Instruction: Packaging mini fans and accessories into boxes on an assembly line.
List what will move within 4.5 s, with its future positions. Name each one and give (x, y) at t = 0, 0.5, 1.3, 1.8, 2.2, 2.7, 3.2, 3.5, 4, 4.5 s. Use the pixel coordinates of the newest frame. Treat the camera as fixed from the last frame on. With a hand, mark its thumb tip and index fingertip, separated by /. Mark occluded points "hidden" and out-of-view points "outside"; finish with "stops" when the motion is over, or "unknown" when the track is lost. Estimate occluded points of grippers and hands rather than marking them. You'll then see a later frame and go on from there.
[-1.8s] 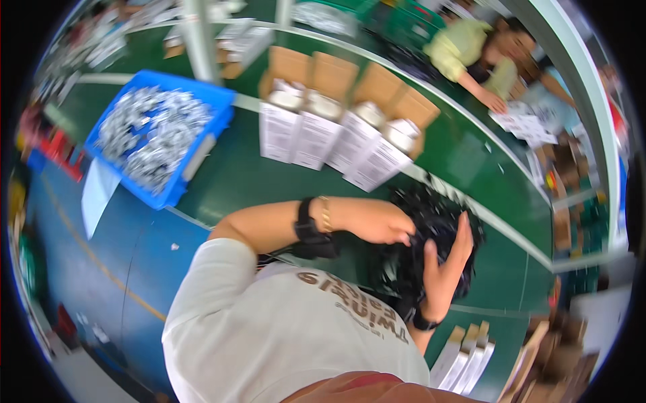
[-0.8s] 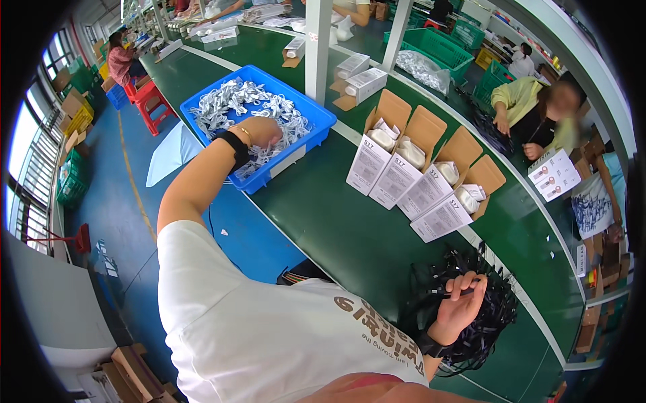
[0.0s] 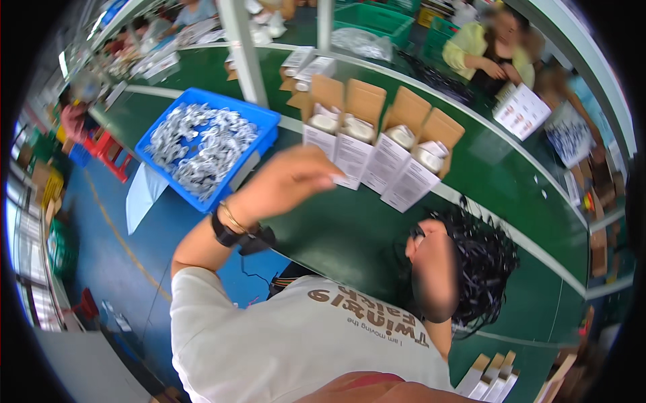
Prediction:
white mini fan box: (417, 176) (417, 176) (417, 176) (417, 176) (417, 176) (417, 176) (417, 176) (435, 187) (437, 201) (432, 195)
black lanyard: (416, 235) (430, 228) (420, 231) (425, 234) (417, 222) (431, 201) (443, 148) (439, 194) (429, 212) hidden
coiled white USB cable: (337, 179) (438, 236) (429, 243) (423, 247) (409, 212) (419, 203) (438, 141) (432, 188) (424, 209) hidden
left hand: (328, 180)/(339, 167) (427, 234)/(434, 215) (414, 217)/(417, 212) (412, 228)/(413, 226) (416, 217)/(416, 209) (421, 209)/(425, 198) (418, 195)/(430, 175) (420, 206)/(432, 161) (423, 225)/(439, 165) (422, 222)/(437, 159)
right hand: (425, 234)/(422, 225) (433, 241)/(431, 233) (420, 238)/(426, 230) (427, 235)/(430, 225) (418, 234)/(421, 228) (427, 215)/(424, 197) (441, 158)/(447, 135) (438, 204)/(439, 185) (439, 222)/(443, 209) (436, 217)/(432, 204)

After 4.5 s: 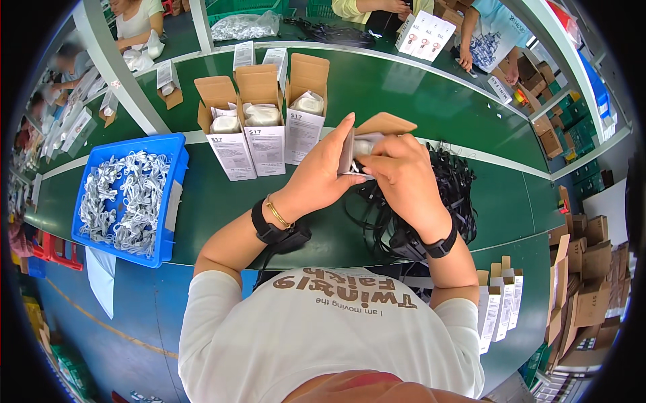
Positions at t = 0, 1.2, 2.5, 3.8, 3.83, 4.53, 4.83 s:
white mini fan box: (361, 151) (488, 247) (479, 303) stops
black lanyard: hidden hidden (461, 186) (372, 224) (371, 222) (407, 202) (414, 196)
left hand: (362, 180)/(354, 114) (377, 243)/(399, 230) (444, 196)/(462, 198) (380, 188)/(374, 198) (379, 187)/(374, 196) (289, 181)/(292, 184) (152, 165)/(155, 160)
right hand: (375, 169)/(365, 160) (478, 255)/(512, 233) (482, 171)/(486, 160) (378, 189)/(389, 154) (372, 192)/(377, 159) (444, 171)/(428, 171) (431, 169)/(418, 159)

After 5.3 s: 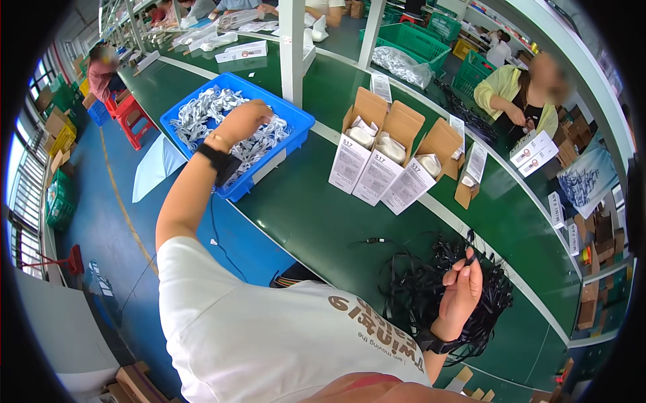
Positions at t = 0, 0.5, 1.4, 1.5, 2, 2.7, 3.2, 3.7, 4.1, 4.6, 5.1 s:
white mini fan box: (414, 180) (414, 180) (414, 180) (414, 180) (414, 180) (425, 168) (433, 204) (437, 213) (444, 214) (482, 278) (437, 402)
black lanyard: (469, 254) (424, 258) (426, 242) (427, 249) (438, 223) (432, 160) (430, 213) (434, 222) hidden hidden hidden
coiled white USB cable: hidden (435, 241) (422, 254) (428, 258) (438, 226) (430, 153) (439, 212) hidden hidden hidden hidden
left hand: (264, 127)/(270, 122) (423, 241)/(432, 233) (415, 239)/(420, 234) (416, 243)/(421, 237) (423, 230)/(428, 221) (420, 204)/(433, 191) (421, 224)/(440, 184) (421, 232)/(439, 192) (415, 223)/(433, 188) (434, 279)/(458, 246) (381, 285)/(389, 284)
right hand: (469, 267)/(470, 249) (435, 244)/(439, 234) (435, 238)/(438, 228) (430, 239)/(432, 230) (442, 221)/(442, 206) (436, 169)/(440, 154) (434, 225)/(442, 211) (442, 223)/(443, 213) (423, 230)/(431, 222) (446, 285)/(497, 280) outside/(468, 401)

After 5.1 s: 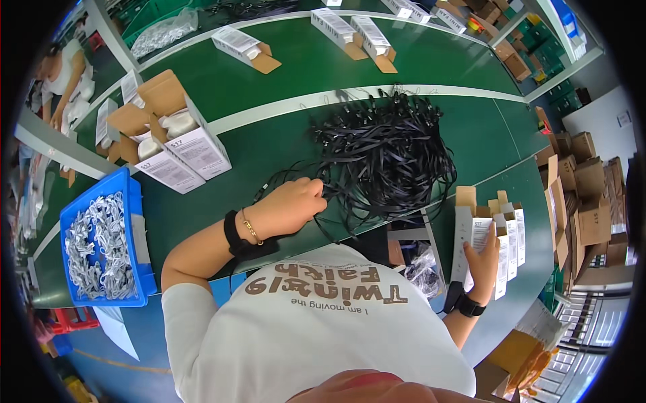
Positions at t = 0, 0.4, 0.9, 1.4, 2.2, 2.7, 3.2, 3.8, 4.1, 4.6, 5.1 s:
white mini fan box: (467, 247) (453, 242) stops
black lanyard: (329, 191) (328, 193) (268, 98) (282, 82) (299, 136) (266, 155) (242, 159) (286, 162) (267, 148) (261, 146) (253, 149)
coiled white USB cable: hidden hidden hidden hidden hidden hidden (214, 178) (298, 187) (283, 156) (263, 140) (257, 138)
left hand: (312, 218)/(316, 211) (319, 193)/(316, 189) (52, 120)/(62, 105) (252, 94)/(254, 92) (122, 201)/(121, 196) (99, 217)/(99, 214) (196, 188)/(198, 177) (272, 180)/(271, 172) (259, 165)/(259, 148) (247, 146)/(247, 140) (250, 155)/(246, 149)
right hand: (472, 246)/(492, 222) (393, 189)/(392, 163) (299, 120)/(283, 118) (270, 101)/(252, 98) (302, 133)/(295, 128) (277, 161)/(261, 149) (249, 164)/(245, 157) (284, 145)/(284, 145) (284, 150)/(280, 153) (274, 168)/(272, 163) (267, 168)/(266, 162)

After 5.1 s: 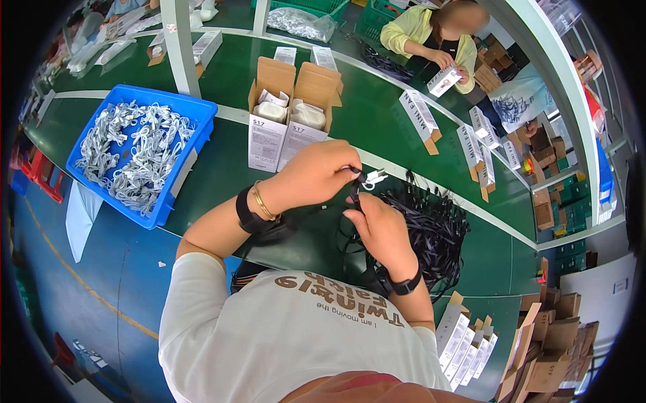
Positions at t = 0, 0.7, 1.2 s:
black lanyard: (358, 185) (359, 191) (346, 117)
coiled white USB cable: (371, 180) (365, 198) (364, 115)
left hand: (355, 189)/(356, 182) (357, 184)/(353, 183) (333, 132)/(333, 115)
right hand: (356, 207)/(357, 201) (371, 200)/(370, 190) (344, 126)/(343, 98)

